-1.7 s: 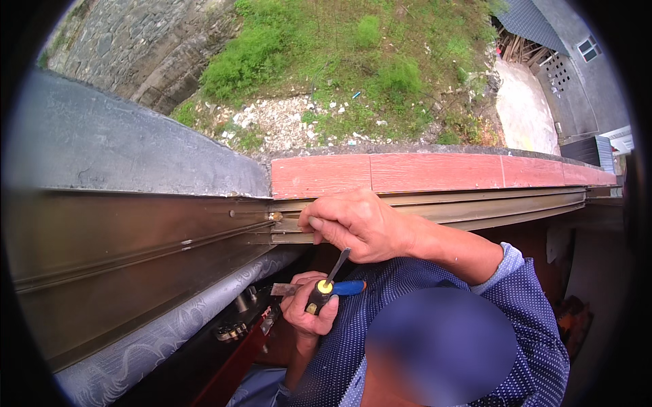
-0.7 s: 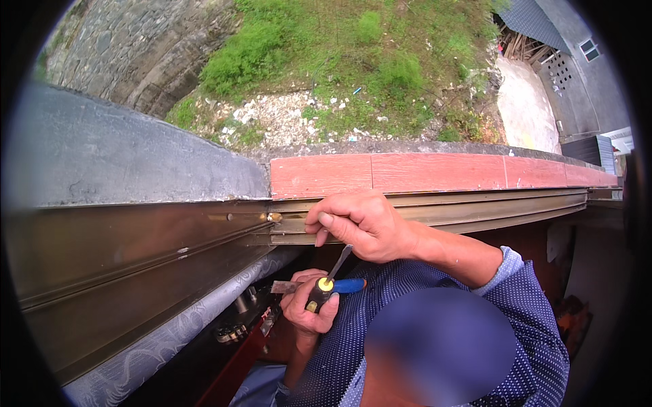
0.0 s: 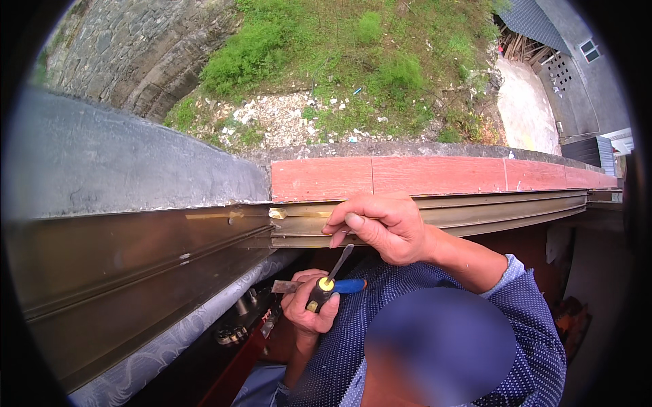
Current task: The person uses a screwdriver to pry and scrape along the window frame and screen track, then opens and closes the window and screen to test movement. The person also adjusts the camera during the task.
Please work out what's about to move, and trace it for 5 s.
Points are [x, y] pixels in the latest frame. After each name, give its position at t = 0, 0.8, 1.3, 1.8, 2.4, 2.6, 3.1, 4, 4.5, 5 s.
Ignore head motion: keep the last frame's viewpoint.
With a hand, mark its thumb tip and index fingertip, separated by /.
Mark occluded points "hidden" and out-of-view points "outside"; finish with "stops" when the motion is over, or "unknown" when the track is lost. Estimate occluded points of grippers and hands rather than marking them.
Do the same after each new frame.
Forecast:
small yellowish toothbrush: [304, 215] [324, 208] [300, 211] [295, 209] [305, 211] [341, 146] [323, 203] [336, 166] [284, 208] [279, 209]
black and yellow screwdriver: [326, 284] [329, 282] [325, 282] [325, 281] [325, 280] [327, 280] [329, 284] [345, 279] stops
blue-handled scraper: [335, 286] [338, 284] [336, 284] [336, 283] [335, 282] [337, 283] [338, 286] [353, 286] stops
right hand: [351, 218]/[333, 221] [362, 201]/[349, 209] [328, 217]/[320, 215] [321, 213]/[312, 218] [357, 215]/[338, 221] [394, 152]/[372, 154] [361, 200]/[346, 209] [374, 175]/[356, 179] [324, 215]/[306, 216] [318, 217]/[302, 219]

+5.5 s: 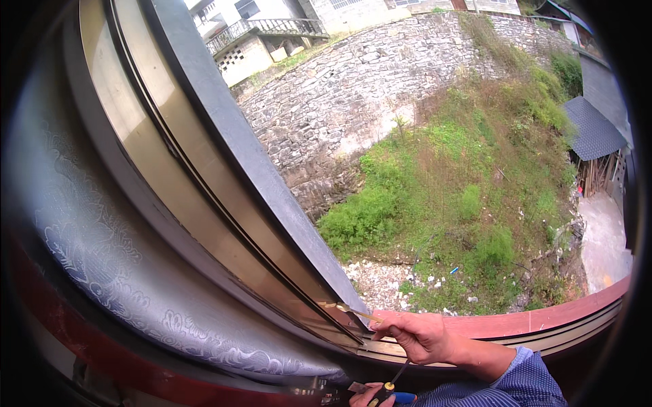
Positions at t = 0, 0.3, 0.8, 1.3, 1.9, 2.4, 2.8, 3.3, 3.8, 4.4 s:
small yellowish toothbrush: [362, 314] [356, 296] hidden hidden [432, 323] [399, 337] [413, 345] [482, 328] [505, 329] [529, 329]
black and yellow screwdriver: [388, 387] [393, 379] [418, 353] [409, 363] [450, 382] [395, 391] [369, 368] [464, 348] [472, 318] [530, 358]
blue-handled scraper: [395, 396] [362, 380] [371, 374] [380, 367] [455, 388] [410, 395] [397, 378] [474, 345] [515, 328] [522, 360]
left hand: [391, 397]/[393, 393] [395, 391]/[396, 386] [405, 384]/[408, 381] [415, 376]/[418, 371] [451, 390]/[444, 379] [411, 398]/[405, 388] [386, 383]/[390, 368] [467, 366]/[469, 343] [475, 336]/[477, 321] [512, 368]/[522, 352]
right hand: [388, 330]/[377, 326] [391, 308]/[376, 306] [424, 272]/[424, 282] [421, 303]/[421, 308] [444, 327]/[440, 328] [409, 341]/[405, 344] [415, 370]/[415, 365] [474, 362]/[481, 344] [509, 342]/[513, 334] [518, 356]/[525, 351]

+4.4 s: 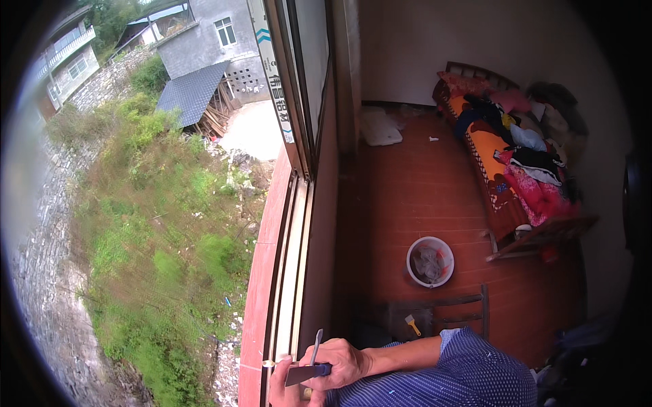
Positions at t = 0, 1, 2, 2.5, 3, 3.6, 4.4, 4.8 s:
small yellowish toothbrush: [277, 364] [332, 263] [336, 220] [338, 217] [333, 225] [320, 230] [326, 236] [320, 243]
black and yellow screwdriver: [314, 358] [352, 269] [349, 220] [351, 216] [349, 224] [341, 228] [345, 215] [335, 219]
blue-handled scraper: [312, 371] [352, 252] [343, 207] [346, 203] [345, 208] [345, 226] [351, 206] [338, 211]
sliding glass sash with yellow tape: [296, 81] [279, 55] [255, 69] [246, 74] [233, 81] [171, 143] [150, 234] [142, 267]
brown-framed mesh window screen: [316, 71] [292, 52] [291, 43] [283, 39] stops
left hand: [319, 380]/[302, 371] [284, 207]/[268, 191] [231, 188]/[229, 171] [248, 177]/[239, 167] [256, 174]/[243, 184] [225, 364]/[207, 333] unknown
right hand: [306, 378]/[303, 368] [345, 265]/[347, 263] [342, 214]/[353, 218] [345, 210]/[356, 214] [342, 215]/[355, 221] [342, 234]/[340, 225] [346, 222]/[342, 221] [338, 226]/[335, 226]

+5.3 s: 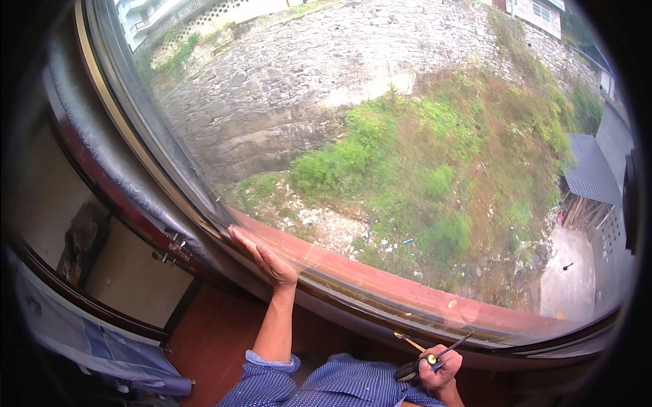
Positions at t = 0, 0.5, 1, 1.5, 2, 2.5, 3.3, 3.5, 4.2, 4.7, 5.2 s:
small yellowish toothbrush: [411, 342] [409, 347] [399, 339] [423, 350] [439, 360] hidden hidden hidden hidden hidden [418, 353]
black and yellow screwdriver: [430, 360] [425, 366] [404, 362] [426, 371] [447, 382] [451, 379] [451, 375] [449, 371] hidden hidden [440, 365]
blue-handled scraper: [437, 365] [432, 372] [403, 369] [427, 379] [447, 390] [454, 386] [458, 379] [455, 378] hidden hidden [439, 373]
sliding glass sash with yellow tape: [382, 163] [404, 165] [423, 145] stops
left hand: [259, 247]/[235, 231] [223, 224]/[209, 210] [202, 206]/[196, 197] [287, 254]/[274, 236] [426, 349]/[440, 345] [433, 376]/[450, 364] [429, 373]/[439, 367] [425, 370]/[433, 364] [412, 351]/[419, 349] [461, 254]/[466, 192] [472, 235]/[458, 137]
right hand: [421, 361]/[423, 358] [415, 367]/[417, 365] [395, 368]/[404, 358] [418, 375]/[424, 369] [439, 381]/[441, 380] [443, 380]/[444, 378] [446, 376]/[454, 361] [445, 373]/[451, 358] [431, 356]/[432, 351] [439, 359]/[436, 355] [432, 367]/[432, 361]

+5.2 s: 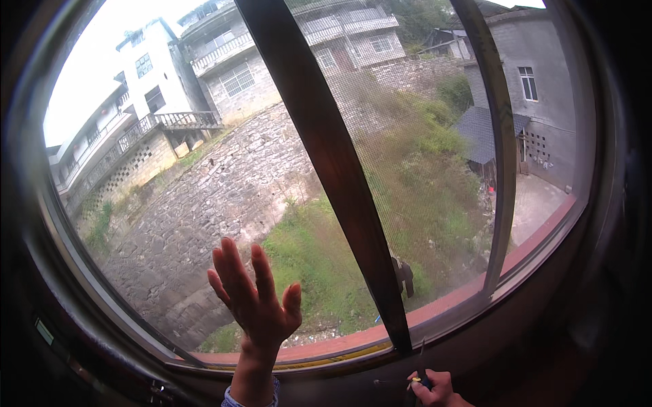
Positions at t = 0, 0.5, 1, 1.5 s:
black and yellow screwdriver: [420, 376] [408, 391] stops
blue-handled scraper: [426, 382] [413, 388] stops
left hand: [297, 285]/[249, 245] [270, 277]/[226, 236] [266, 276]/[231, 236] [264, 275]/[231, 236]
right hand: [413, 382]/[411, 378] [405, 394]/[407, 391] stops

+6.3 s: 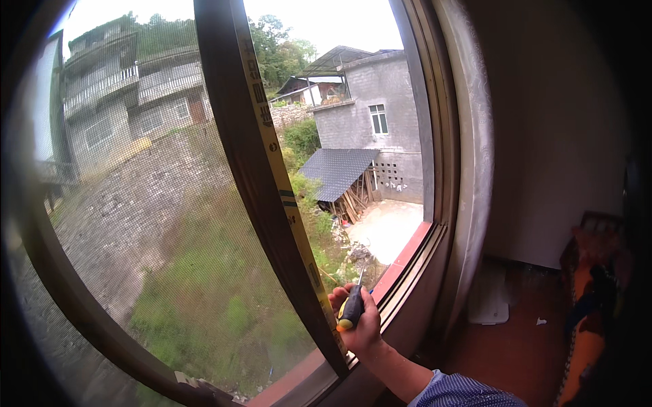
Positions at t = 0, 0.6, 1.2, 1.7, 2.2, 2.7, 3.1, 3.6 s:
black and yellow screwdriver: [354, 298] [338, 312] [339, 311] [362, 303] [341, 305] [346, 330] [346, 335] [346, 339]
blue-handled scraper: hidden [352, 300] [350, 296] [343, 292] [337, 289] [342, 316] [342, 320] [343, 324]
brown-framed mesh window screen: [163, 214] [163, 214] [163, 214] [163, 214] [177, 323] [142, 367] [128, 351] [69, 372]
sliding glass sash with chevron label: [173, 203] [194, 238] [209, 276] [195, 307] [190, 327] stops
right hand: [363, 289]/[348, 288] [343, 302]/[327, 305] [345, 300]/[327, 305] [350, 289]/[340, 291] [337, 294]/[328, 306] [339, 321]/[337, 332] [339, 325]/[338, 335] [339, 330]/[338, 341]

